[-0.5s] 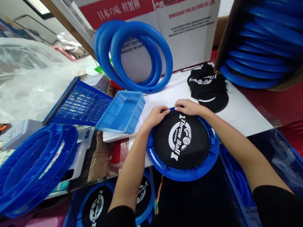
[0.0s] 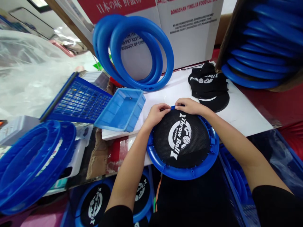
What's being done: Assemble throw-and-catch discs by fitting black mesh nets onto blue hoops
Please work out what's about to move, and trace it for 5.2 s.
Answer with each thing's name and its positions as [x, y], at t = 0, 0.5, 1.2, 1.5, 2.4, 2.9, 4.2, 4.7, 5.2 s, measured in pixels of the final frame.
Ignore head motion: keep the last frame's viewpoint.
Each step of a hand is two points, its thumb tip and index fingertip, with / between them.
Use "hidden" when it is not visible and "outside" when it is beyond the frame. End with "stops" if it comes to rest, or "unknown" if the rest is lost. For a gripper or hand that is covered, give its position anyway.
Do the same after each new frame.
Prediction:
blue hoop with black mesh net: [183, 142] [183, 143] [182, 144] [183, 144] [188, 133] [185, 138] [184, 139] [184, 139] [184, 142]
left hand: [169, 110]/[171, 110] [170, 113]/[172, 115] [171, 116]/[172, 115] [173, 112]/[174, 110] [178, 117]/[177, 109] [172, 116]/[169, 118] [167, 111]/[169, 105] [173, 112]/[177, 110] [172, 109]/[174, 111]
right hand: [175, 107]/[175, 109] [174, 109]/[174, 111] [174, 110]/[176, 111] [180, 105]/[180, 106] [187, 112]/[182, 105] [183, 113]/[184, 112] [179, 107]/[179, 108] stops

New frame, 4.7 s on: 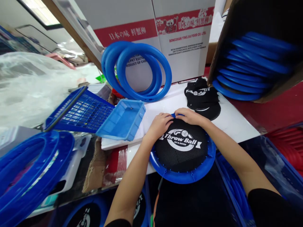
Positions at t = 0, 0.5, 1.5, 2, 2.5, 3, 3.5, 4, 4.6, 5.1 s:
blue hoop with black mesh net: [182, 147] [183, 149] [183, 149] [181, 149] [178, 149] [180, 146] [182, 147] [175, 159] [176, 147] [175, 163]
smooth blue cover ring: hidden hidden hidden hidden hidden hidden [247, 80] [208, 107] [182, 126] [178, 156]
glossy blue pegged hoop: hidden hidden hidden hidden hidden hidden [249, 84] [210, 111] [208, 102] [208, 102]
left hand: [172, 121]/[175, 119] [170, 118]/[172, 120] [168, 119]/[174, 120] [174, 123]/[175, 120] [171, 121]/[172, 121] [167, 120]/[171, 117] [166, 120]/[171, 120] [163, 193]/[162, 196] [177, 181]/[171, 166] [191, 215]/[174, 174]
right hand: [176, 117]/[176, 119] [175, 116]/[176, 118] [176, 117]/[176, 118] [178, 122]/[177, 121] [191, 97]/[186, 97] [268, 54]/[271, 45] [248, 112]/[247, 93] [212, 136]/[206, 127] [205, 159]/[192, 155] [223, 194]/[209, 179]

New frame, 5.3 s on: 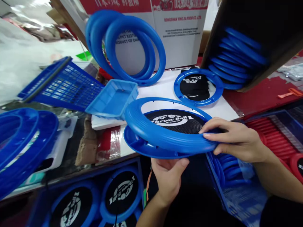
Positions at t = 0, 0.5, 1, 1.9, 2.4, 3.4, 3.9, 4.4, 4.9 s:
blue hoop with black mesh net: [168, 132] [162, 137] [165, 140] [166, 141] [168, 140] [173, 139] [161, 160] [157, 153] [166, 144]
smooth blue cover ring: [170, 124] [164, 133] [167, 135] [167, 138] [170, 137] [175, 140] [173, 140] [170, 140] [167, 141]
left hand: [186, 156]/[166, 141] [190, 157]/[160, 132] [190, 164]/[160, 135] [168, 170]/[157, 138] [153, 167]/[158, 148] [163, 171]/[165, 141] [162, 174]/[162, 139] [159, 173]/[161, 143] [160, 167]/[168, 150]
right hand: [213, 153]/[204, 135] [210, 156]/[198, 138] [212, 159]/[199, 140] [211, 168]/[195, 152] [204, 167]/[189, 154] [213, 160]/[195, 155] unknown

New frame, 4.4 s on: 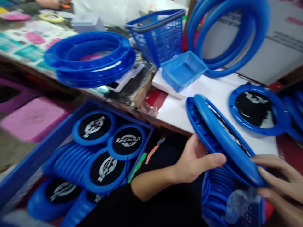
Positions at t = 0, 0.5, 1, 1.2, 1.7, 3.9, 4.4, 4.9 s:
blue hoop with black mesh net: [220, 140] [232, 139] [237, 142] [238, 142] [238, 143] [212, 131] [214, 132] [208, 133]
smooth blue cover ring: [232, 138] [235, 137] [239, 139] [240, 139] [239, 142] [212, 131] [214, 132] [208, 133]
left hand: [230, 158]/[220, 134] [232, 154]/[222, 145] [238, 156]/[225, 146] [239, 158]/[225, 147] [234, 154]/[224, 145] [199, 144]/[192, 135] [198, 144]/[192, 142] [198, 147]/[191, 139]

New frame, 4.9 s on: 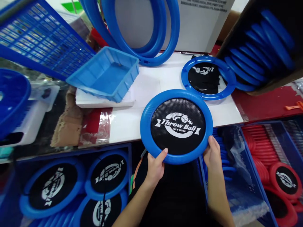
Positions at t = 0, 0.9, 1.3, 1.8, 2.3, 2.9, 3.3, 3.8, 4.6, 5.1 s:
blue hoop with black mesh net: [177, 126] [173, 135] [175, 145] [177, 162] [175, 158] [165, 161] [174, 162] [177, 162] [166, 163] [180, 162]
smooth blue cover ring: [177, 126] [173, 135] [174, 142] [177, 163] [175, 159] [165, 163] [174, 163] [177, 164] [166, 161] [180, 163]
left hand: [169, 148]/[163, 142] [160, 157]/[155, 146] [157, 165]/[150, 159] [151, 176]/[159, 169] [155, 171]/[164, 167] [143, 178]/[143, 163] [164, 183]/[167, 161] [161, 181]/[168, 160] [131, 169]/[136, 153] [166, 177]/[172, 160]
right hand: [208, 136]/[204, 134] [205, 132]/[202, 131] [215, 139]/[224, 126] [189, 175]/[179, 159] [177, 171]/[172, 164] [192, 164]/[185, 156] [194, 171]/[183, 155] [197, 175]/[191, 159] [203, 169]/[198, 156] [195, 176]/[190, 155]

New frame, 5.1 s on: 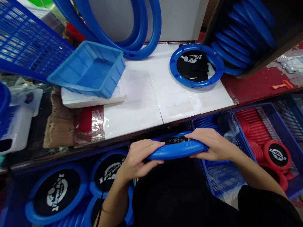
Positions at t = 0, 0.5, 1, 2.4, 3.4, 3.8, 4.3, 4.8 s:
blue hoop with black mesh net: [175, 145] [178, 145] [175, 148] [174, 143] [172, 137] [164, 119] [162, 149] [152, 156]
smooth blue cover ring: [175, 146] [178, 146] [175, 149] [174, 144] [172, 137] [164, 118] [162, 148] [152, 156]
left hand: [163, 160]/[167, 144] [175, 160]/[179, 142] [172, 164]/[175, 145] [170, 157]/[172, 141] [163, 140]/[164, 131] [129, 109]/[130, 101] [171, 155]/[156, 142] [141, 173]/[145, 149]
right hand: [191, 156]/[184, 138] [187, 157]/[181, 143] [188, 163]/[182, 147] [182, 156]/[176, 139] [179, 142]/[180, 132] [200, 116]/[193, 113] [175, 157]/[170, 139] [172, 165]/[166, 150]

